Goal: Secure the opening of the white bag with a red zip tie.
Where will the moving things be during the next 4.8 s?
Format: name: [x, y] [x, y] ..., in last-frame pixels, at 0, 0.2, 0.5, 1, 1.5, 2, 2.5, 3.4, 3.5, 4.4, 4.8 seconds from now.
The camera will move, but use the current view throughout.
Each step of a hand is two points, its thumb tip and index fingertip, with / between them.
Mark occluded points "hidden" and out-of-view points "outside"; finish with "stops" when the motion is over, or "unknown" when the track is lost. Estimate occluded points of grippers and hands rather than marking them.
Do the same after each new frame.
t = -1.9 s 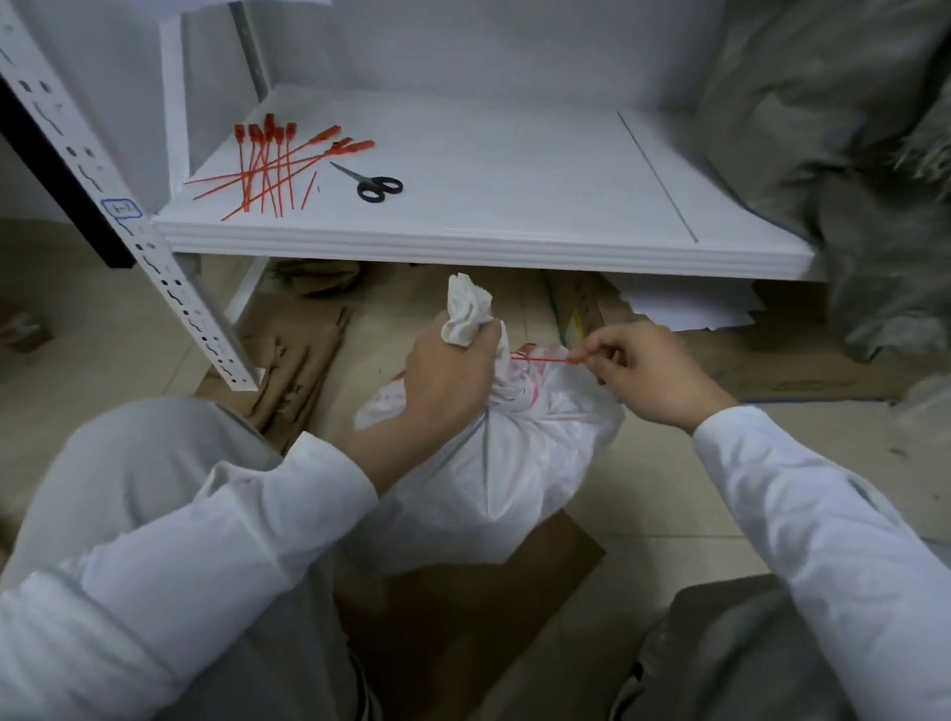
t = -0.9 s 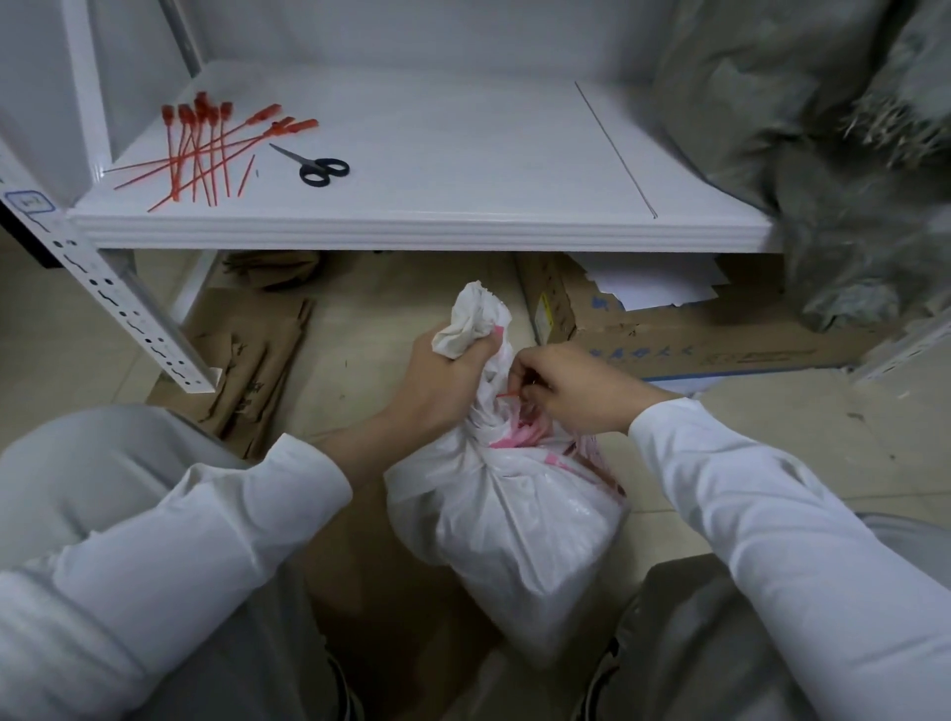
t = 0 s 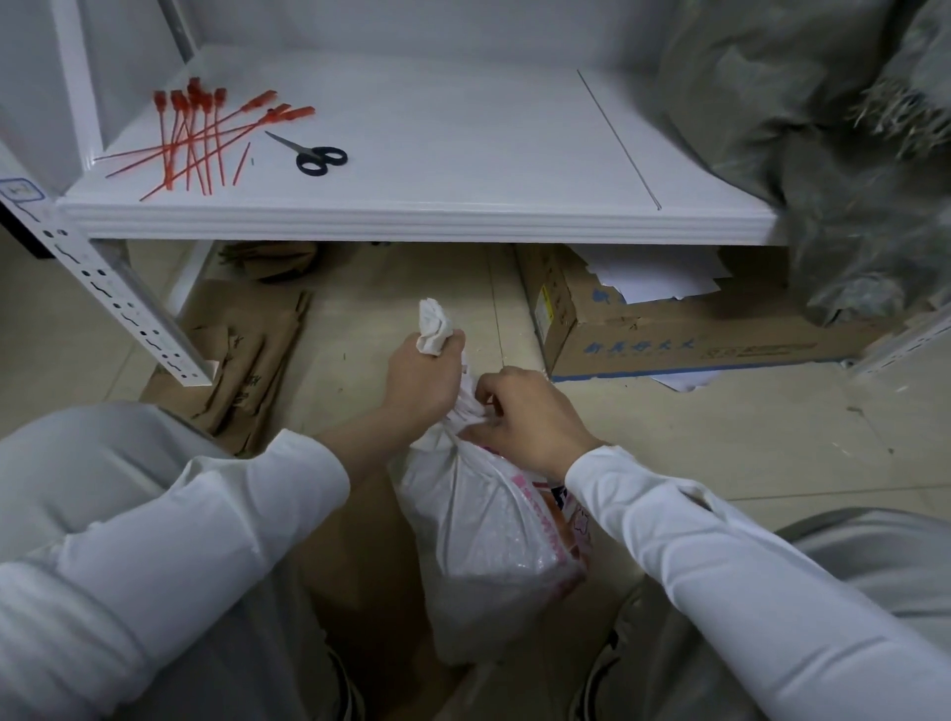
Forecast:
white plastic bag: [483, 502] [489, 499] [488, 471] [489, 468] [483, 465] [490, 464] [489, 463] [502, 453] [498, 463] [483, 459] [483, 456]
red zip tie: [427, 444] [410, 456] [442, 456] [437, 459] [449, 446] [475, 449] [499, 425] [506, 405] [507, 406] [505, 427] [505, 420]
left hand: [454, 326]/[456, 356] [446, 333]/[450, 358] [435, 355]/[443, 365] [453, 349]/[457, 373] [457, 351]/[469, 380] [442, 362]/[466, 378] [449, 356]/[462, 373] [452, 361]/[473, 371] [451, 370]/[478, 381] [473, 368]/[470, 391] [474, 364]/[446, 317]
right hand: [459, 425]/[479, 414] [476, 413]/[483, 397] [489, 395]/[469, 370] [462, 430]/[469, 403] [481, 418]/[490, 405] [462, 412]/[489, 378] [522, 394]/[505, 378] [533, 376]/[512, 367] [533, 378]/[514, 370] [531, 391]/[511, 377] [533, 388]/[520, 386]

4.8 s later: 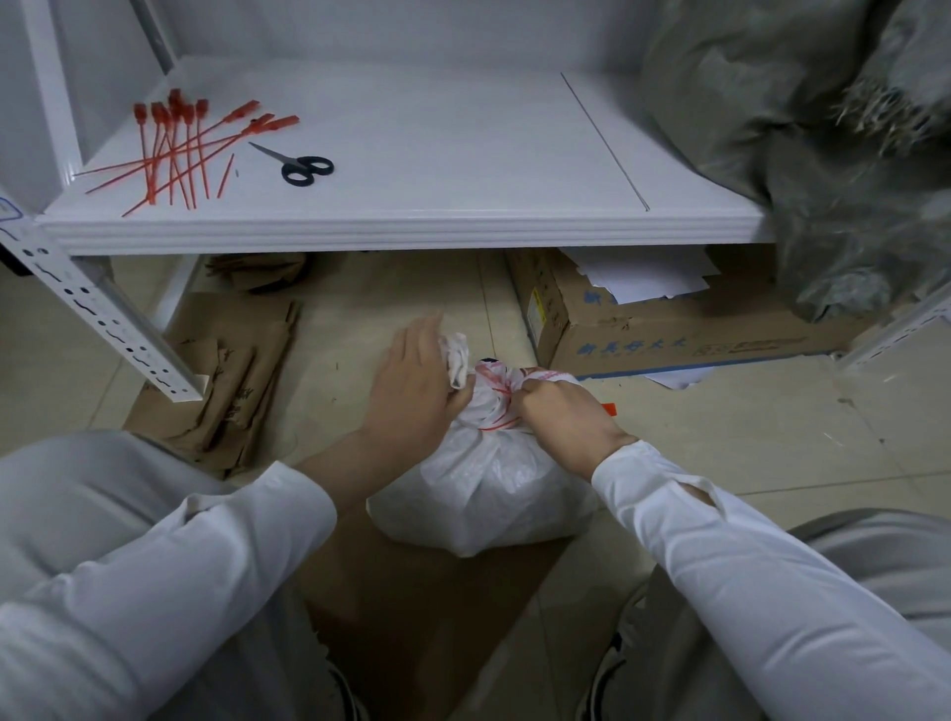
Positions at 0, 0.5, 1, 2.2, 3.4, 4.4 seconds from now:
red zip tie: [502, 427] [504, 429] [505, 428] [515, 430] [507, 447] [525, 461]
left hand: [469, 372]/[440, 326] [461, 415]/[491, 406] [490, 411]/[484, 399] [477, 407]/[493, 386] [513, 426]/[511, 425] [519, 433]/[516, 433]
right hand: [529, 393]/[516, 392] [517, 397]/[510, 391] [535, 393]/[518, 385] [577, 404]/[564, 403] [522, 422]/[528, 410] [561, 429]/[560, 431]

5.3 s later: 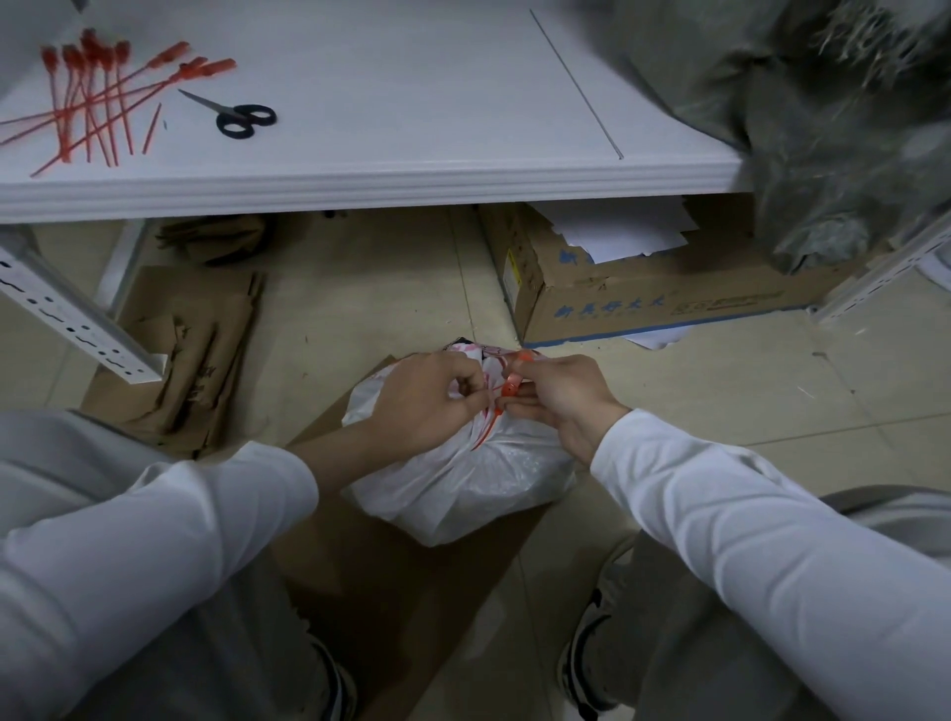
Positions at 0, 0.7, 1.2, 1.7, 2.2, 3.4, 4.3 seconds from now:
left hand: [486, 393]/[478, 404] [487, 392]/[479, 406] [490, 393]/[480, 409] [502, 382]/[482, 410] [494, 389]/[476, 412] [496, 376]/[482, 404] [488, 384]/[478, 406]
right hand: [509, 368]/[505, 373] [510, 357]/[502, 364] [503, 356]/[498, 367] [507, 355]/[499, 363] [502, 353]/[495, 359] [503, 375]/[500, 366] [500, 351]/[494, 363]

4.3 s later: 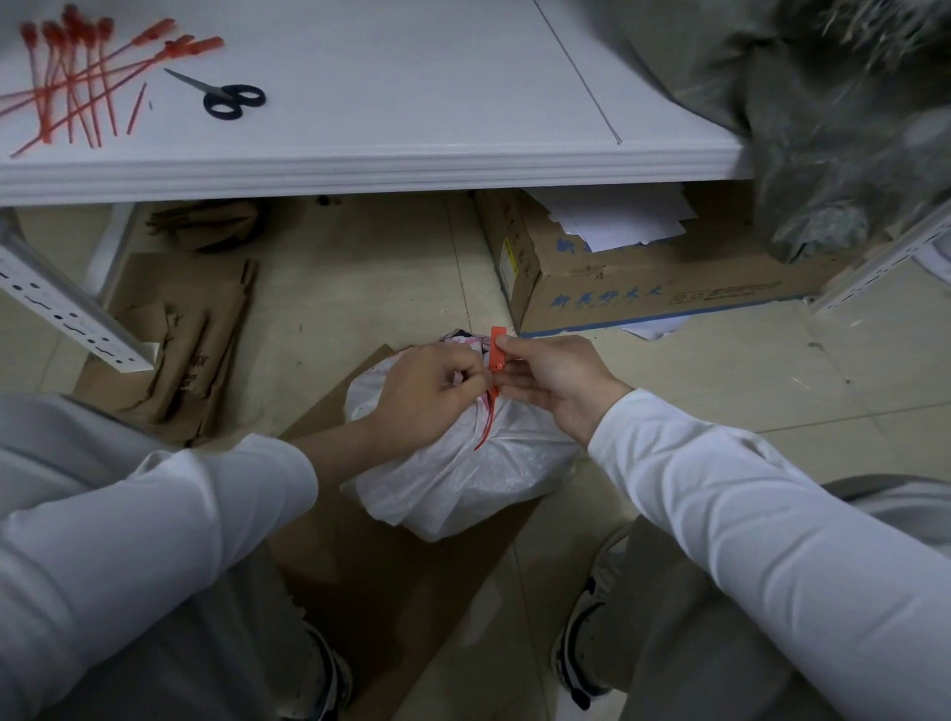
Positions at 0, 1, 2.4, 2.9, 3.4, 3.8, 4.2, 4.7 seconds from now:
left hand: [483, 372]/[472, 395] [483, 370]/[468, 398] [487, 374]/[466, 400] [487, 381]/[481, 394] [487, 391]/[486, 391] [491, 404]/[464, 377] [456, 391]/[443, 378] [452, 400]/[445, 394]
right hand: [495, 339]/[488, 351] [481, 332]/[489, 363] [491, 365]/[481, 372] [496, 375]/[492, 376] [493, 375]/[500, 375] [501, 373]/[514, 374] [495, 368]/[506, 374] [495, 373]/[500, 380]

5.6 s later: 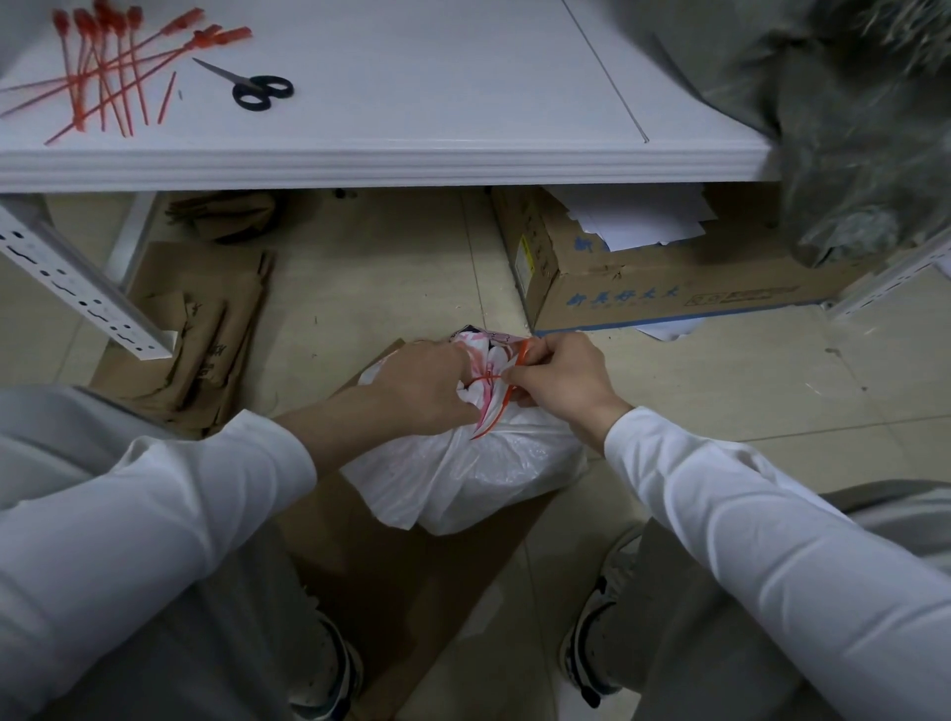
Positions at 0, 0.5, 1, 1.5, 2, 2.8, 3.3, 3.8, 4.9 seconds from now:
red zip tie: [501, 409] [511, 414] [511, 413] [515, 415] [512, 416] [513, 410] [517, 405] [516, 412] [516, 420]
left hand: [478, 403]/[462, 394] [480, 402]/[485, 385] [458, 390]/[468, 375] [498, 419]/[456, 346] [445, 409]/[456, 369] [458, 406]/[477, 369] [484, 422]/[477, 383] [489, 429]/[485, 393] [493, 405]/[482, 404]
right hand: [510, 376]/[516, 378] [503, 379]/[513, 388] [512, 374]/[519, 380] [515, 375]/[525, 379] [513, 383]/[526, 381] [512, 370]/[521, 379] [505, 374]/[521, 381] [508, 378]/[530, 390] [530, 381]/[526, 397]

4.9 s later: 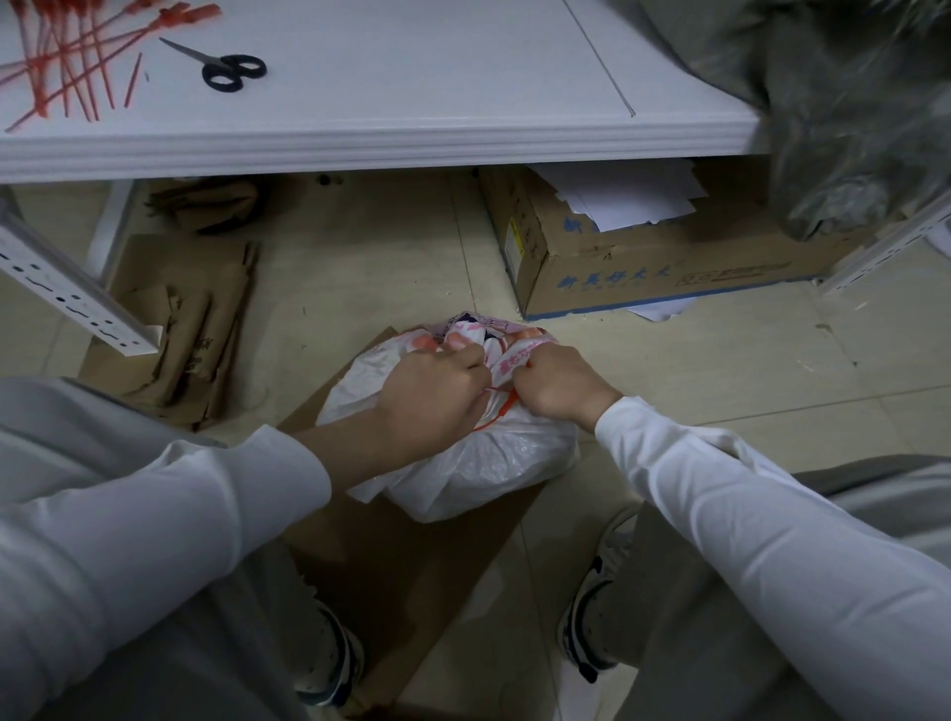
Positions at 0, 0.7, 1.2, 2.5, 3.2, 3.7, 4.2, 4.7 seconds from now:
red zip tie: [507, 404] [497, 393] [494, 400] [499, 381] [492, 393] [491, 392] [490, 391] [493, 373]
left hand: [482, 390]/[472, 388] [486, 382]/[472, 384] [484, 385]/[471, 389] [497, 389]/[479, 349] [470, 384]/[470, 371] [457, 397]/[460, 388] [470, 381]/[478, 365] [474, 375]/[479, 325]
right hand: [519, 364]/[516, 381] [517, 369]/[527, 386] [508, 379]/[504, 384] [510, 369]/[531, 377] [490, 381]/[502, 375] [487, 387]/[496, 377] [486, 382]/[495, 391] [488, 358]/[504, 359]

